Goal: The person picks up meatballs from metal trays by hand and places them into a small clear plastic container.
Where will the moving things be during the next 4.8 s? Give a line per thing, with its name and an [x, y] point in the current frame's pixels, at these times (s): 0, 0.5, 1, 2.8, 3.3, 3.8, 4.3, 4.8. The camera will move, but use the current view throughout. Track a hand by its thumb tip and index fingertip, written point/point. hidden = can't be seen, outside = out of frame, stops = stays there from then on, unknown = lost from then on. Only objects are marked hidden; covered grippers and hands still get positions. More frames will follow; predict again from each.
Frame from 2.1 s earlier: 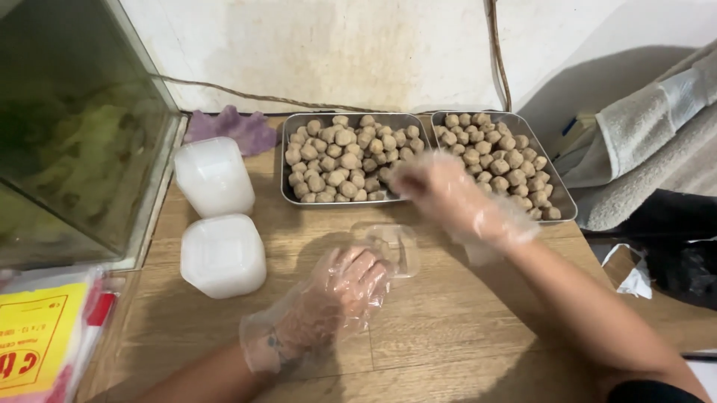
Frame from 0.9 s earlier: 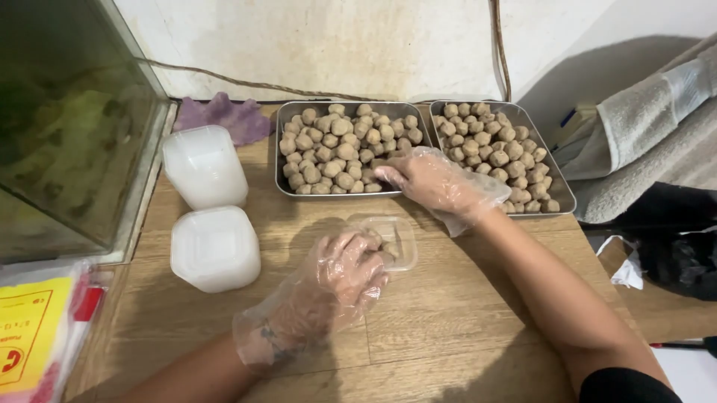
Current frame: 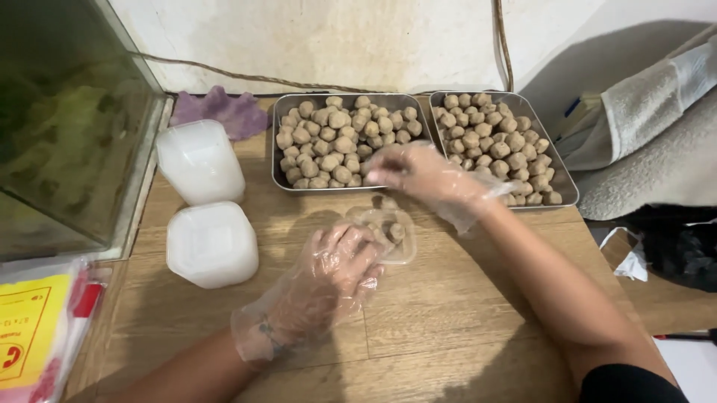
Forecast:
small clear plastic container: [383, 235] [385, 235] [383, 235] [382, 239] [382, 239] [382, 239] [380, 242] [491, 301]
clear plastic lid: [207, 236] [207, 236] [207, 236] [216, 233] [212, 233] [367, 202] [381, 230] [492, 295]
left hand: [379, 267]/[382, 244] [380, 266]/[377, 246] [375, 265]/[374, 251] [218, 273]/[243, 217] [216, 276]/[236, 184] [381, 250]/[348, 157] [355, 240]/[347, 219] [425, 296]/[436, 249]
right hand: [372, 176]/[370, 180] [375, 178]/[375, 179] [388, 217]/[391, 232] [431, 177]/[420, 171] [428, 173]/[420, 171] [372, 252]/[358, 155] [399, 259]/[352, 206] [366, 176]/[357, 147]

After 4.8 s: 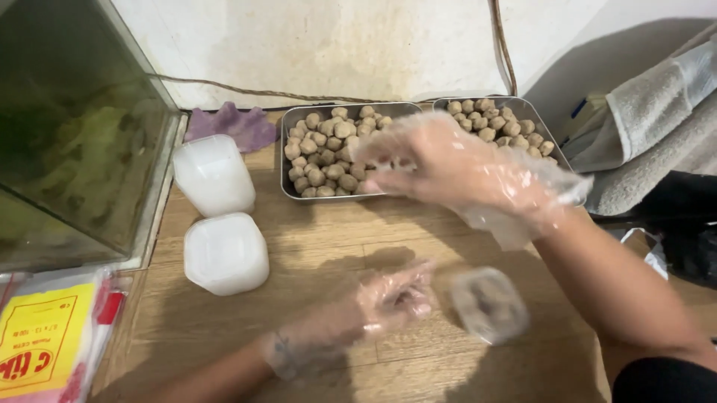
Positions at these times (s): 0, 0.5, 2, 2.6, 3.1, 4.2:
small clear plastic container: [490, 307] [578, 362] hidden hidden hidden hidden
small clear plastic container: [208, 165] [210, 158] [394, 258] stops
clear plastic lid: [490, 301] [578, 358] hidden hidden hidden hidden
brown meatball: hidden hidden [398, 164] [396, 208] hidden hidden
left hand: [425, 303]/[437, 257] [248, 213]/[264, 194] [396, 295]/[403, 272] [388, 288]/[384, 279] [381, 280]/[397, 268] [395, 289]/[380, 259]
right hand: [365, 188]/[356, 161] [330, 194]/[341, 206] [403, 177]/[401, 176] [403, 218]/[392, 214] [374, 240]/[391, 248] [392, 246]/[394, 252]

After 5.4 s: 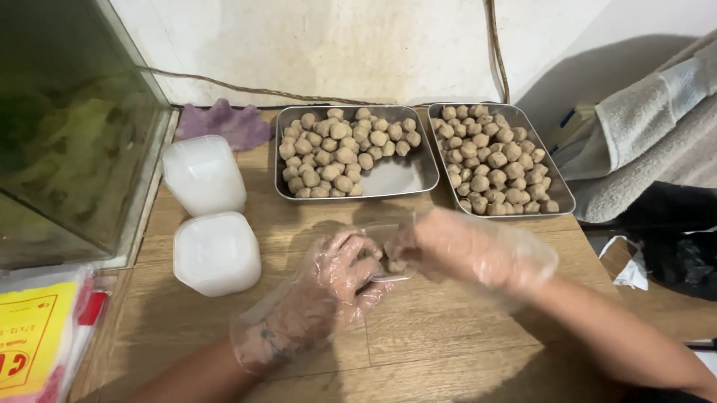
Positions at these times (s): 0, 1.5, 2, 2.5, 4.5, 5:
clear plastic lid: [212, 247] [218, 241] [216, 244] [364, 211] hidden hidden
left hand: [392, 285]/[381, 261] [196, 182]/[234, 203] [197, 274]/[226, 190] [329, 215]/[387, 208] [176, 204]/[190, 192] [186, 185]/[175, 204]
right hand: [392, 244]/[397, 265] [386, 168]/[393, 162] [403, 155]/[399, 156] [378, 261]/[337, 165] [368, 209]/[362, 194] [401, 215]/[392, 202]

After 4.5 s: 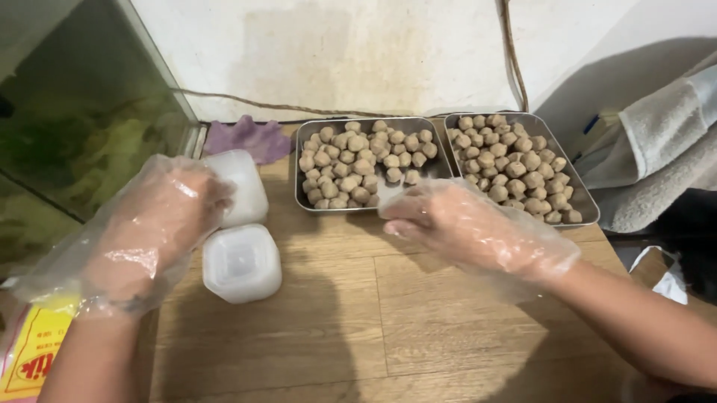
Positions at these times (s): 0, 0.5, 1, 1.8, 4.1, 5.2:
small clear plastic container: [227, 177] [226, 177] [373, 218] [405, 266] [402, 262] [401, 260]
left hand: [205, 221]/[218, 209] [215, 204]/[204, 222] [353, 233]/[363, 215] [400, 296]/[396, 287] [397, 287]/[395, 275] [396, 289]/[392, 271]
right hand: [386, 225]/[380, 210] [418, 230]/[410, 217] [430, 202]/[421, 198] [385, 176]/[386, 165] [385, 235]/[397, 260] [373, 178]/[370, 174]

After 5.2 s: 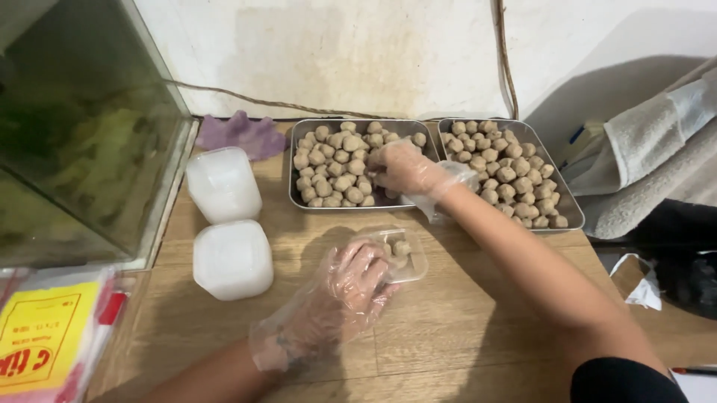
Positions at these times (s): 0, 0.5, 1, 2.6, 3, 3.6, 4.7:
small clear plastic container: [398, 255] [396, 254] [395, 255] [409, 253] [409, 253] [409, 253] [533, 329]
clear plastic lid: [229, 254] [229, 254] [229, 254] [251, 244] [246, 244] [408, 234] [536, 326]
left hand: [391, 284]/[388, 267] [385, 281]/[387, 267] [392, 282]/[387, 269] [247, 242]/[259, 265] [226, 275]/[249, 203] [412, 276]/[381, 195] [436, 303]/[434, 295]
right hand: [370, 175]/[366, 171] [419, 233]/[382, 237] [378, 156]/[368, 156] [404, 229]/[394, 224] [405, 234]/[393, 230] [414, 279]/[395, 203] [388, 135]/[382, 127]

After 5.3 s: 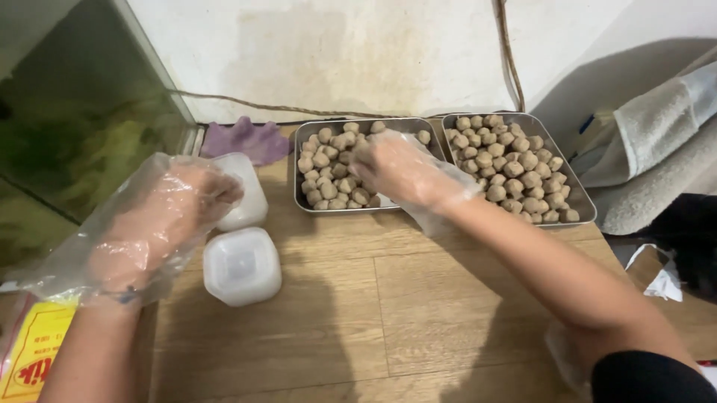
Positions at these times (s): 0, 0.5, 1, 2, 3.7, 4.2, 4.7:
small clear plastic container: [227, 180] [220, 178] [398, 262] [405, 273] [405, 265] [411, 266] [402, 259]
brown meatball: hidden [397, 191] [398, 192] hidden [415, 257] [415, 257] hidden
left hand: [238, 187]/[227, 208] [233, 175]/[243, 197] [386, 286]/[410, 284] [400, 297]/[409, 289] [404, 295]/[403, 275] [404, 299]/[409, 275] [389, 289]/[394, 273]
right hand: [353, 160]/[372, 186] [429, 202]/[413, 193] [411, 213]/[396, 194] [410, 260]/[414, 274] [393, 190]/[428, 220] [397, 184]/[392, 178] [390, 242]/[403, 263]

